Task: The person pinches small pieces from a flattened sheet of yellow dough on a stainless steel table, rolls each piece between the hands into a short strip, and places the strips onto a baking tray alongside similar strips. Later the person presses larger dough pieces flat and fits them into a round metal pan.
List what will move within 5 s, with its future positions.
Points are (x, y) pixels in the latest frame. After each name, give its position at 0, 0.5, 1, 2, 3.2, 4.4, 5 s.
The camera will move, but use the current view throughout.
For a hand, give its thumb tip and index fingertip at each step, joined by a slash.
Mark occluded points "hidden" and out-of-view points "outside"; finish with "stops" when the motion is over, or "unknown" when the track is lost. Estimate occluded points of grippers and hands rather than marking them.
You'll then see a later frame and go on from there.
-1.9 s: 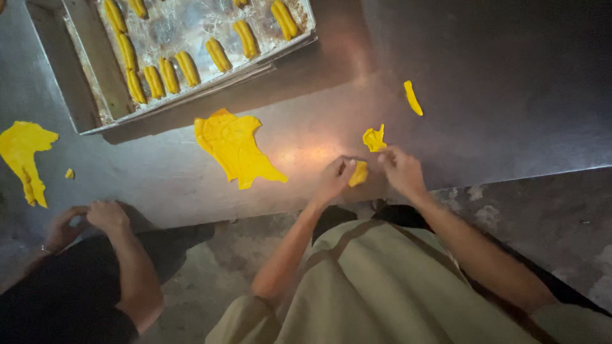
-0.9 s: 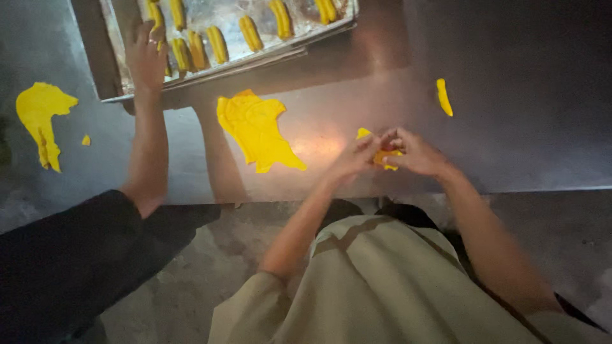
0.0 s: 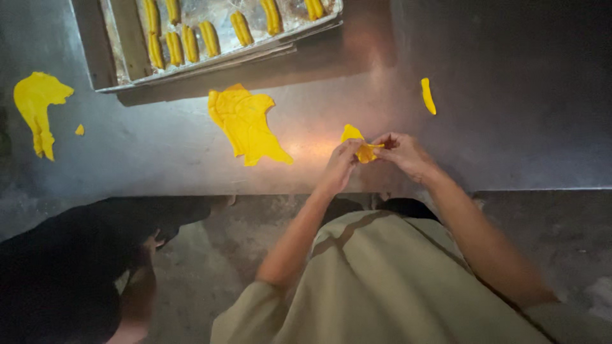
yellow dough piece: (351, 133) (351, 133) (351, 133) (351, 133) (351, 133) (386, 115) (393, 108)
crumpled yellow dough scrap: (367, 152) (362, 150) (354, 160) (355, 145) (424, 91) stops
left hand: (358, 141)/(365, 143) (354, 135)/(354, 143) (349, 132)/(342, 143) (348, 139)/(356, 139) (332, 141)/(329, 133) (382, 126)/(382, 118) (383, 106)/(392, 105)
right hand: (376, 151)/(373, 147) (362, 148)/(361, 141) (351, 165)/(354, 166) (355, 143)/(355, 135) (401, 111)/(403, 100) (390, 115)/(390, 109) (397, 86)/(398, 90)

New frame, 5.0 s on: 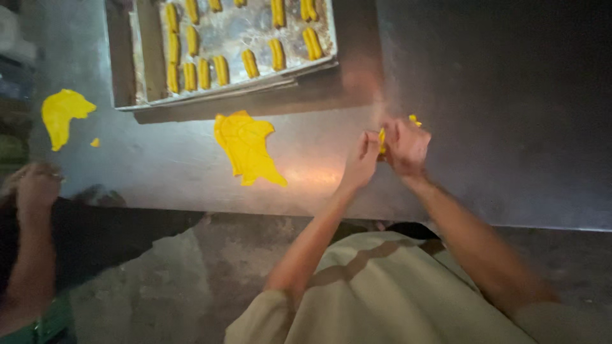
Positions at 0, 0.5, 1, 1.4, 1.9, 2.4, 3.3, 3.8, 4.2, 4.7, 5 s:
yellow dough piece: (382, 141) (363, 152) (366, 135) (373, 144) (378, 148) (378, 151) (369, 154) (363, 156) (360, 183) (361, 155) (361, 155)
yellow dough strip: (414, 120) (414, 120) (414, 120) (414, 120) (414, 120) (414, 120) (414, 120) (414, 120) (414, 120) (416, 131) (412, 136)
left hand: (375, 139)/(384, 139) (347, 130)/(359, 143) (331, 151)/(346, 154) (354, 169)/(353, 166) (378, 134)/(380, 127) (368, 164)/(372, 151) (306, 213)/(311, 202) (300, 198)/(305, 189) (330, 200)/(333, 189) (338, 177)/(338, 153) (362, 171)/(370, 157)
right hand: (386, 122)/(388, 126) (386, 120)/(372, 140) (383, 146)/(381, 139) (363, 191)/(374, 159) (383, 135)/(382, 130) (394, 161)/(385, 146) (359, 164)/(371, 138) (362, 128)/(380, 107) (378, 199)/(383, 177) (421, 133)/(428, 128) (408, 141)/(414, 132)

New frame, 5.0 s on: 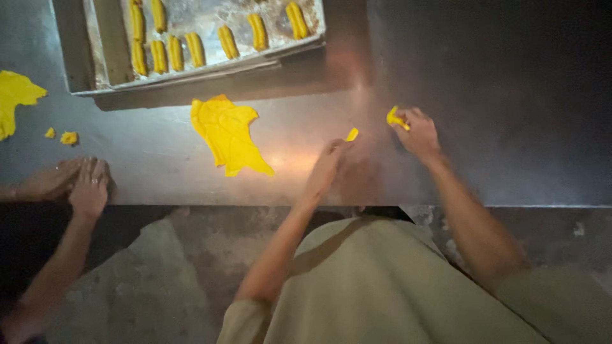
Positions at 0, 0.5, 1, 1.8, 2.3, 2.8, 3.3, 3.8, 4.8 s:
yellow dough piece: (352, 136) (352, 136) (352, 136) (352, 136) (352, 136) (352, 136) (352, 136) (346, 142) (390, 154)
yellow dough strip: (396, 118) (402, 143) (409, 136) (411, 135) (401, 164) (398, 160) (393, 169) (387, 170) (387, 170)
left hand: (346, 155)/(354, 141) (388, 137)/(392, 136) (383, 154)/(382, 132) (303, 188)/(308, 183) (363, 181)/(368, 171) (387, 157)/(388, 150) (378, 172)/(381, 166) (337, 148)/(339, 140) (364, 163)/(365, 154)
right hand: (391, 124)/(397, 115) (414, 141)/(409, 137) (426, 126)/(430, 106) (410, 102)/(435, 87) (417, 182)/(437, 161) (403, 164)/(403, 157) (399, 176)/(398, 159) (360, 141)/(355, 132) (406, 161)/(406, 152)

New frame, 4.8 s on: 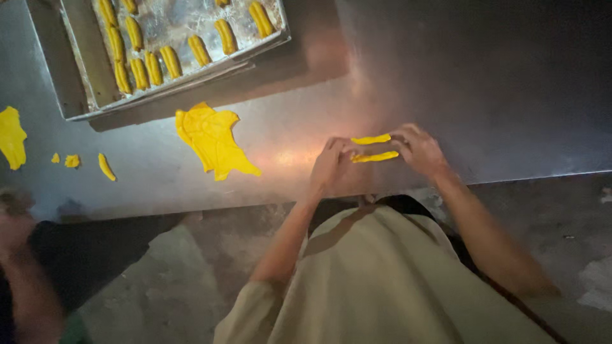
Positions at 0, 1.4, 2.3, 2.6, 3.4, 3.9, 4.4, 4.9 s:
yellow dough piece: (371, 140) (339, 163) outside outside hidden hidden hidden hidden
yellow dough strip: (375, 157) (341, 168) outside outside hidden hidden hidden hidden
yellow dough piece: hidden hidden hidden hidden hidden hidden (238, 98) (331, 115)
left hand: (350, 151)/(351, 142) (339, 171)/(336, 162) (222, 204)/(222, 196) (224, 208)/(227, 200) (219, 180)/(218, 175) (215, 164)/(216, 157) (229, 133)/(211, 116) (267, 123)/(253, 106)
right hand: (392, 144)/(391, 135) (347, 172)/(345, 159) outside (260, 17)/(268, 1) (282, 136)/(278, 124) (220, 121)/(223, 108) (237, 102)/(235, 96) (331, 106)/(329, 104)

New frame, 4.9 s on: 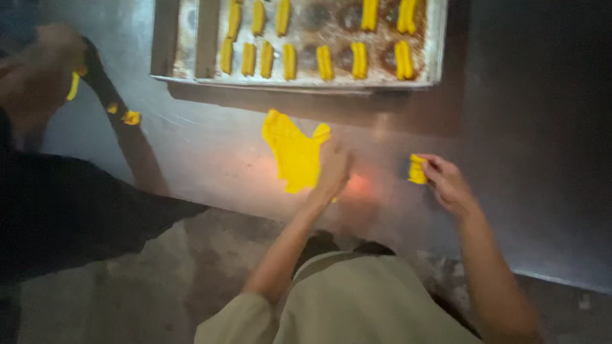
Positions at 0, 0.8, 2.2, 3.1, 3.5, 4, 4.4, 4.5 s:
yellow dough piece: (418, 169) (437, 191) (477, 192) (467, 204) (463, 209) (452, 187) (452, 183) (452, 181)
left hand: (350, 152)/(343, 131) (425, 181)/(427, 175) (429, 204)/(428, 195) (438, 195)/(454, 175) (406, 223)/(422, 212) (341, 216)/(347, 208) (334, 220)/(341, 209) (341, 219)/(348, 209)
right hand: (424, 162)/(417, 157) (436, 181)/(427, 179) (439, 217)/(461, 198) (443, 195)/(465, 175) (461, 210)/(479, 196) (464, 157)/(488, 147) (437, 185)/(454, 168) (466, 153)/(489, 142)

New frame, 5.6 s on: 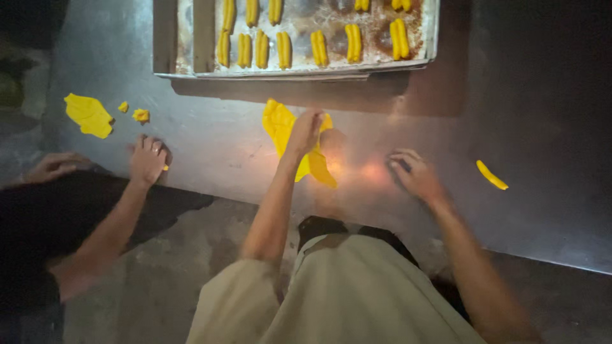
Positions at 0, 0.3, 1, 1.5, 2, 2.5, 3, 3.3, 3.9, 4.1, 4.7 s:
yellow dough piece: (325, 121) (363, 139) (391, 164) (410, 181) (437, 164) (436, 169) (431, 181) (430, 183) (434, 169) (435, 166) (444, 166)
left hand: (324, 114)/(322, 111) (361, 134)/(359, 126) (428, 161)/(425, 165) (398, 154)/(409, 164) (382, 174)/(386, 177) (426, 167)/(431, 159) (414, 201)/(412, 196) (382, 209)/(384, 203) (328, 203)/(331, 198) (333, 205)/(334, 199) (339, 206)/(341, 201)
right hand: (394, 163)/(393, 154) (371, 142)/(366, 134) (452, 151)/(441, 158) (426, 174)/(413, 174) (408, 205)/(430, 178) (446, 171)/(440, 161) (445, 202)/(445, 194) (432, 150)/(443, 134) (421, 167)/(442, 148) (440, 125)/(463, 113) (515, 109)/(553, 95)

